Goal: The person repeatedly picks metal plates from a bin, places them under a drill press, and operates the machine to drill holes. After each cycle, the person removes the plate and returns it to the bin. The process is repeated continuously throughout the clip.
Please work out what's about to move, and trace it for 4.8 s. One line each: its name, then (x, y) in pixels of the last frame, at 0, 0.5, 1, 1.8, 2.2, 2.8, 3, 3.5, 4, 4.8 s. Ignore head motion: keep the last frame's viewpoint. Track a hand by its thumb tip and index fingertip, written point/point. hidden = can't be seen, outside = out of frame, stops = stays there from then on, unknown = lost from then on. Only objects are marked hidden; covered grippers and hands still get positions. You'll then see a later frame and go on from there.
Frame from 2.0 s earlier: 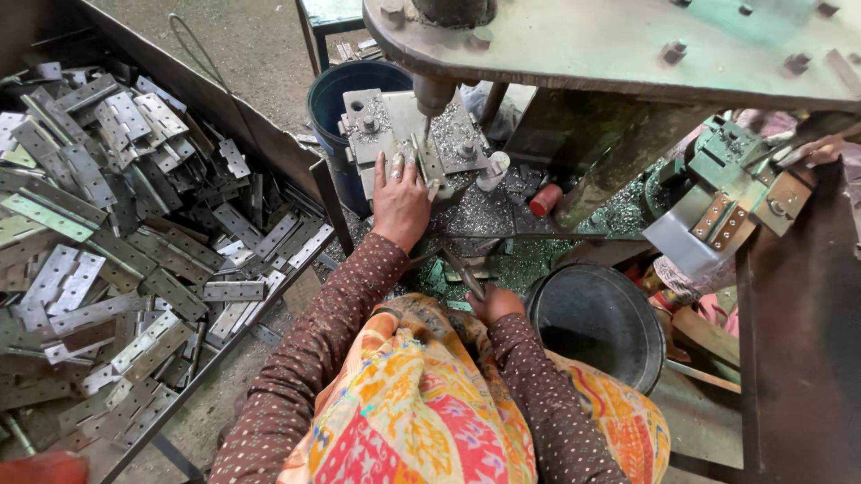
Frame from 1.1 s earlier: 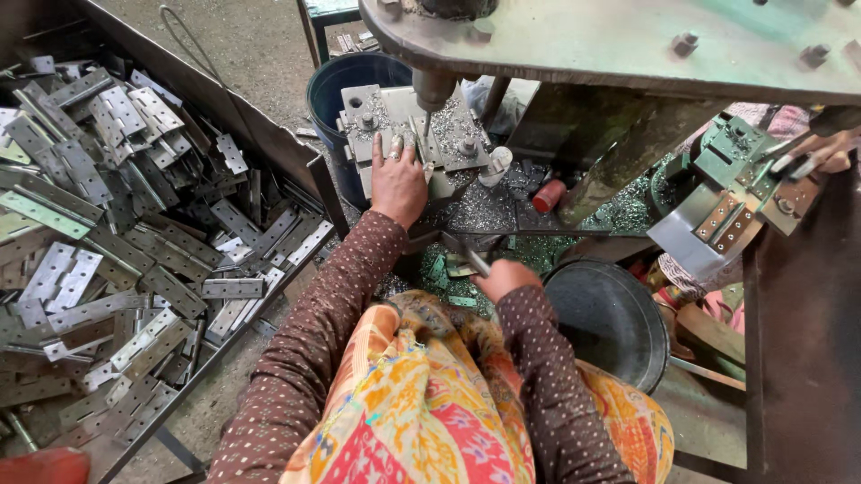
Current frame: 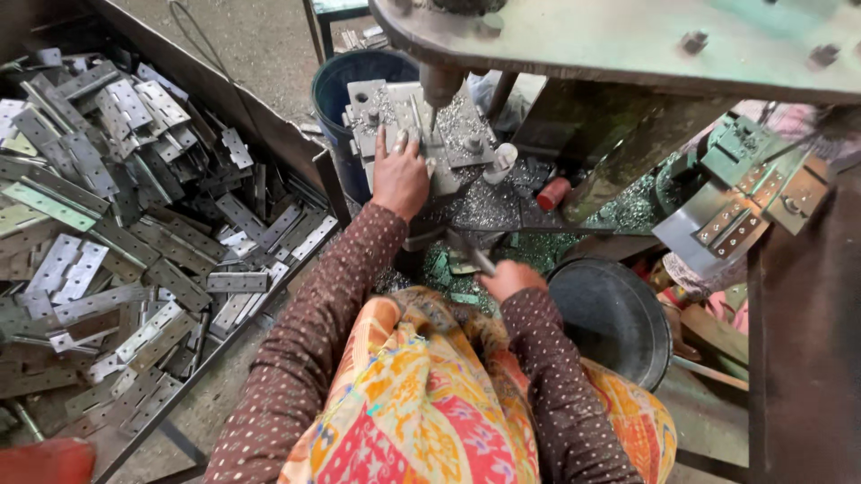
steel hinge plate: (414, 121) (407, 102) stops
steel hinge plate: hidden hidden hidden hidden hidden (229, 237) (216, 248) (385, 148) (428, 178) (421, 151)
left hand: (418, 169)/(414, 169) (417, 185)/(411, 173) (235, 238)/(173, 201) (232, 257)/(203, 214) (212, 254)/(235, 214) (211, 256)/(233, 232) (212, 256)/(222, 232) (381, 166)/(372, 122) (438, 209)/(424, 182) (422, 177)/(412, 156)
right hand: (479, 282)/(494, 286) (472, 282)/(494, 288) (486, 270)/(512, 276) (487, 269)/(511, 280) (485, 268)/(512, 276) (485, 266)/(512, 277) (485, 269)/(511, 279) (480, 276)/(505, 280) (473, 273)/(498, 277) (480, 280)/(496, 282)

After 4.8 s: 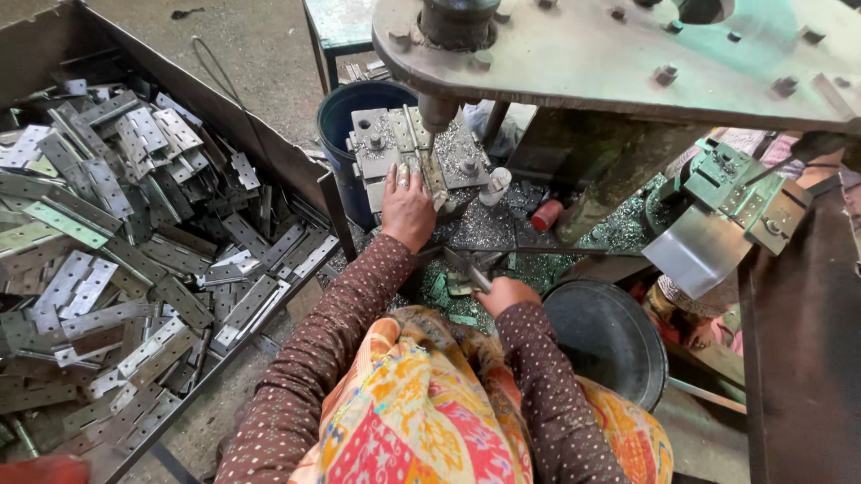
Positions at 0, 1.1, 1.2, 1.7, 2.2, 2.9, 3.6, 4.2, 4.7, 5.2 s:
drill press lever handle: (471, 272) (468, 289) (474, 279) (471, 279) (467, 287) (474, 272) (469, 272) (470, 276) (469, 276) (464, 288)
steel hinge plate: (422, 175) (420, 174) (416, 162) (420, 158) (412, 145) (442, 192) (423, 199) (423, 185) stops
left hand: (424, 198)/(414, 179) (427, 195)/(419, 177) (415, 197)/(411, 194) (426, 188)/(418, 182) (414, 174)/(414, 174) (443, 195)/(431, 192) (422, 216)/(412, 193) (432, 205)/(416, 196) (427, 202)/(419, 183) (424, 209)/(416, 195)
right hand: (479, 297)/(494, 300) (474, 311)/(486, 310) (478, 306)/(498, 310) (479, 304)/(490, 308) (470, 310)/(486, 314) (473, 293)/(495, 302) (472, 296)/(494, 302) (472, 299)/(494, 305) (473, 299)/(489, 303) (466, 310)/(483, 315)

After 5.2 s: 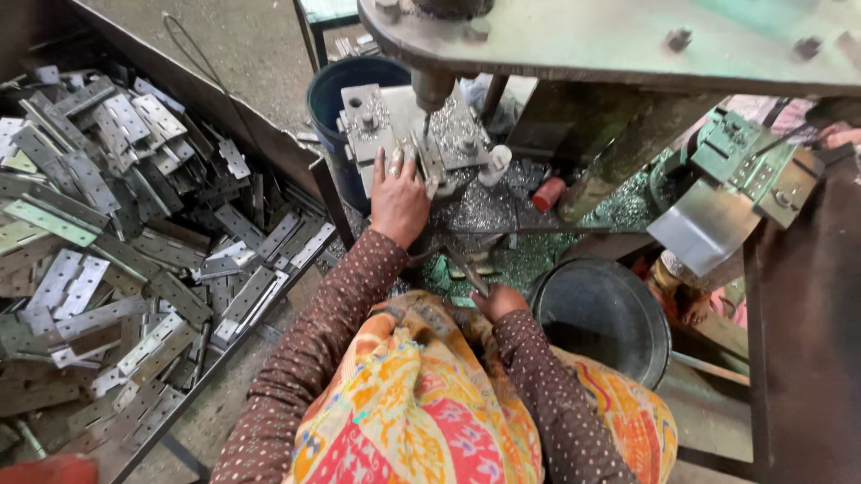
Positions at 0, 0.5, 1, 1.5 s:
steel hinge plate: (421, 161) (417, 135) (410, 128) (406, 117)
left hand: (422, 191)/(413, 176) (419, 172)/(411, 159) (412, 160)/(406, 158) (415, 156)/(409, 156)

